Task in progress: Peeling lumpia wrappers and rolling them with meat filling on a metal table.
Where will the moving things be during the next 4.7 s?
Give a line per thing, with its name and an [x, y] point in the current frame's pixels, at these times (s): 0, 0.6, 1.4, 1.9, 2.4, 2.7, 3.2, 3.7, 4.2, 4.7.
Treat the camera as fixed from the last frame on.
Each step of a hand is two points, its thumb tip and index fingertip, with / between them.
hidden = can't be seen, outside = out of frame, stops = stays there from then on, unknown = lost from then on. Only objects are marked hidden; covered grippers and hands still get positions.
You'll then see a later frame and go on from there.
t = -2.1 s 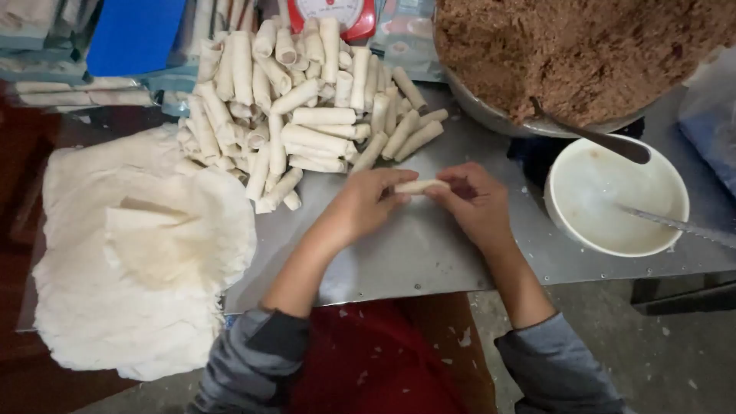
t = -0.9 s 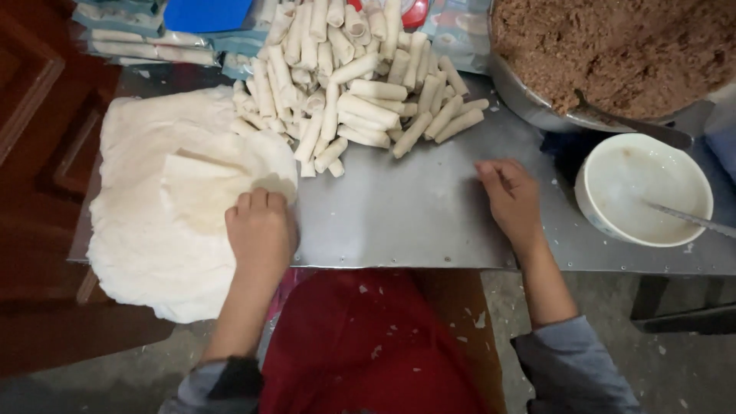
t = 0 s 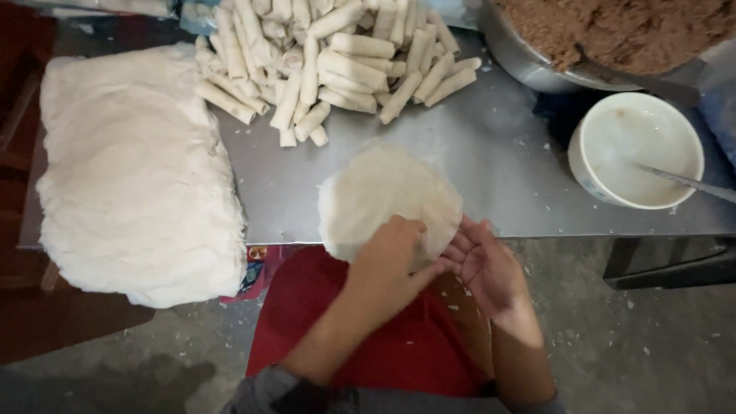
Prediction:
round lumpia wrapper: [389, 201] [397, 214] [406, 258] [429, 237] [502, 207] [445, 162] [431, 185] stops
round lumpia wrapper: [389, 201] [397, 214] [405, 252] [395, 235] [38, 202] [131, 159] [115, 174] stops
metal filling spoon: [635, 78] [635, 78] [635, 78] [635, 78] [635, 78] [635, 78] [635, 78] [635, 78] [618, 69] [682, 60]
left hand: [445, 266]/[425, 231] [415, 239]/[422, 234] [419, 222]/[438, 207] [348, 166]/[359, 193] outside/[39, 190] [185, 138]/[144, 106] [449, 231]/[414, 235] [441, 223]/[411, 165] [442, 231]/[408, 162] [446, 231]/[410, 161]
right hand: [488, 221]/[447, 210] [434, 246]/[430, 239] [423, 233]/[411, 234] [510, 204]/[481, 200] [537, 163]/[523, 184] [510, 151]/[503, 115] [589, 158]/[627, 128] [491, 116]/[487, 118] [597, 79]/[585, 98] outside/[711, 53]

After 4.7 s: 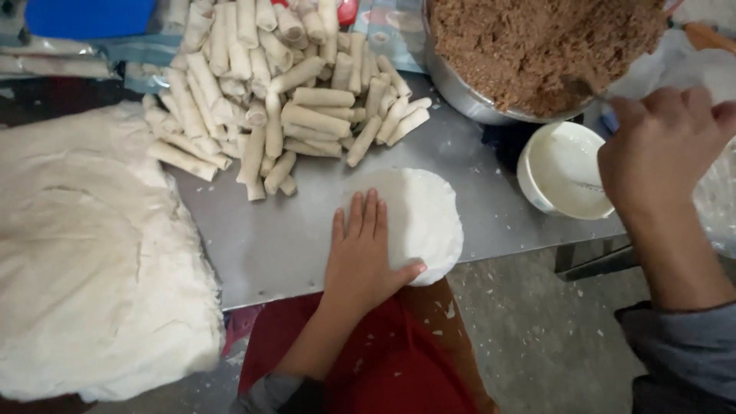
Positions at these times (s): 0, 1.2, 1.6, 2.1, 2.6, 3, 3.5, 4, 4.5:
round lumpia wrapper: [405, 224] [403, 226] [394, 210] [403, 211] [405, 216] [403, 214] [419, 207] [420, 202] [424, 194]
metal filling spoon: [598, 97] [545, 134] [573, 123] stops
left hand: [423, 263]/[380, 200] [402, 260]/[421, 248] [434, 229]/[435, 223] [435, 252]/[430, 236] [412, 270]/[415, 260] [387, 251]/[390, 253] [401, 239]/[405, 241] [412, 239]/[423, 225] [415, 214]/[420, 206]
right hand: [649, 131]/[618, 90] [620, 175]/[608, 177] [419, 187]/[407, 170] [534, 46]/[547, 13] [435, 273]/[431, 263] [444, 263]/[437, 244] [437, 248]/[427, 235] [432, 237]/[433, 220] [430, 217]/[430, 208]

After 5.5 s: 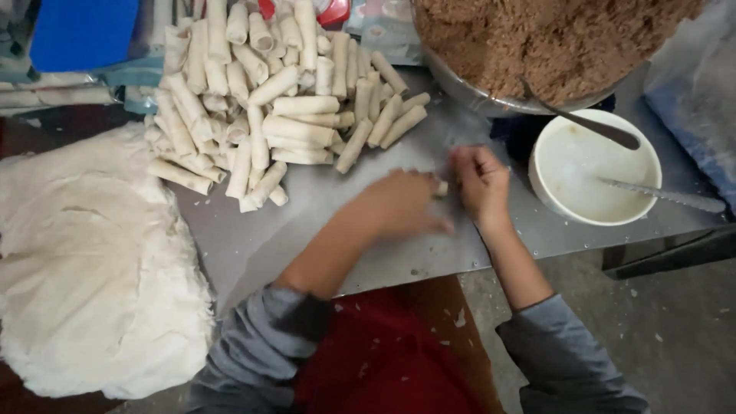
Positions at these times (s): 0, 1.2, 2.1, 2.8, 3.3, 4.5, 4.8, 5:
round lumpia wrapper: [75, 265] [75, 265] [105, 288] [389, 200] [407, 235] stops
metal filling spoon: [577, 120] [577, 120] [577, 120] [577, 120] [577, 120] [643, 52] [603, 103] [494, 215]
left hand: [452, 231]/[437, 193] [334, 182]/[339, 168] [73, 284]/[83, 278] [379, 267]/[401, 259] [401, 259]/[381, 260] [421, 275]/[377, 207] [419, 276]/[377, 210] [431, 279]/[411, 213]
right hand: [462, 149]/[453, 159] [460, 146]/[449, 158] [448, 160]/[445, 168] [454, 200]/[451, 174] [493, 179]/[498, 158] [702, 108]/[691, 51] [660, 124]/[640, 96] [552, 241]/[510, 216]

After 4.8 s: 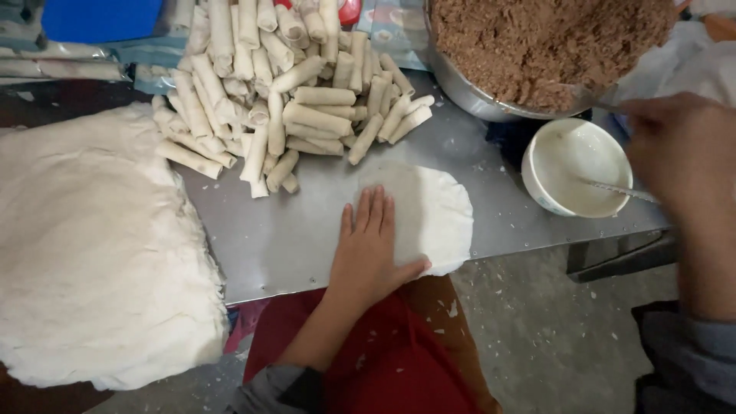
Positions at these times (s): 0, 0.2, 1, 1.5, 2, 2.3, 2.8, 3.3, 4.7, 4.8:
round lumpia wrapper: [414, 219] [414, 219] [416, 221] [409, 200] [414, 203] [414, 203] [421, 199] [421, 197] [411, 223] [404, 231]
metal filling spoon: [598, 103] [502, 201] [561, 127] [584, 108] stops
left hand: [426, 260]/[388, 196] [436, 263]/[423, 199] [421, 263]/[430, 258] [431, 242]/[418, 220] [380, 243]/[387, 238] [370, 238]/[374, 240] [419, 248]/[437, 224] [426, 242]/[439, 222] [422, 272]/[431, 254] [420, 270]/[425, 259]
right hand: [641, 125]/[624, 101] [549, 227]/[510, 205] [628, 143]/[599, 124] [441, 228]/[427, 223] [465, 248]/[448, 237] [464, 242]/[453, 235] [492, 225]/[468, 212] [459, 250]/[434, 242] [424, 185]/[400, 174] [398, 224]/[374, 209]

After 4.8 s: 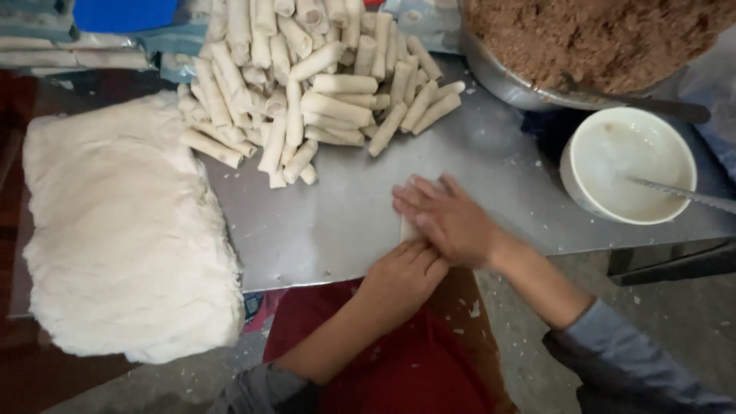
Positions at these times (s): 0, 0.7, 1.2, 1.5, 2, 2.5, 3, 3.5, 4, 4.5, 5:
round lumpia wrapper: [423, 228] [431, 224] [432, 211] [435, 216] [442, 201] [435, 170] [341, 56] hidden hidden hidden hidden
left hand: [437, 270]/[443, 260] [417, 269]/[417, 253] [418, 242]/[427, 239] [421, 205]/[428, 214] [473, 244]/[452, 185] [437, 171]/[435, 160] [344, 90]/[334, 82] [186, 163]/[131, 129] [179, 219]/[172, 203] [158, 243]/[156, 227] [189, 195]/[151, 196]
right hand: [417, 221]/[394, 204] [461, 253]/[456, 250] [451, 252]/[444, 240] [445, 213]/[450, 214] [462, 163]/[457, 165] [450, 185]/[449, 160] [451, 176]/[460, 162] [464, 173]/[457, 171] [478, 171]/[470, 170] [477, 170]/[471, 173] [476, 175]/[469, 177]

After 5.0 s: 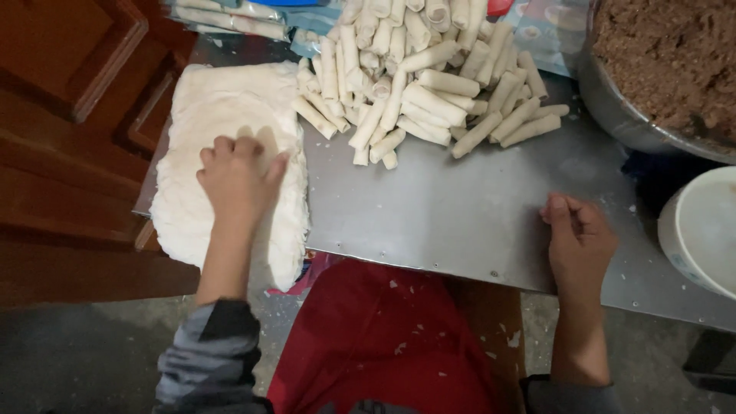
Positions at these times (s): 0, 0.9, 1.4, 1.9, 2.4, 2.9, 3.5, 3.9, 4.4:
round lumpia wrapper: [233, 173] [233, 173] [237, 170] [232, 167] [219, 169] [102, 253] [444, 251] [425, 251] [430, 254]
left hand: [285, 154]/[256, 148] [276, 150]/[257, 146] [284, 142]/[243, 119] [222, 153]/[206, 130] [182, 140]/[183, 139] [39, 252]/[59, 242] [452, 271]/[461, 250] [482, 281]/[477, 275] [465, 285]/[458, 297]
right hand: [559, 200]/[550, 201] [554, 200]/[549, 200] [557, 202]/[552, 203] [556, 201]/[551, 202] [558, 205]/[547, 206] [559, 201]/[553, 200] [525, 263]/[495, 251] [495, 285]/[485, 277] [464, 299]/[469, 279]

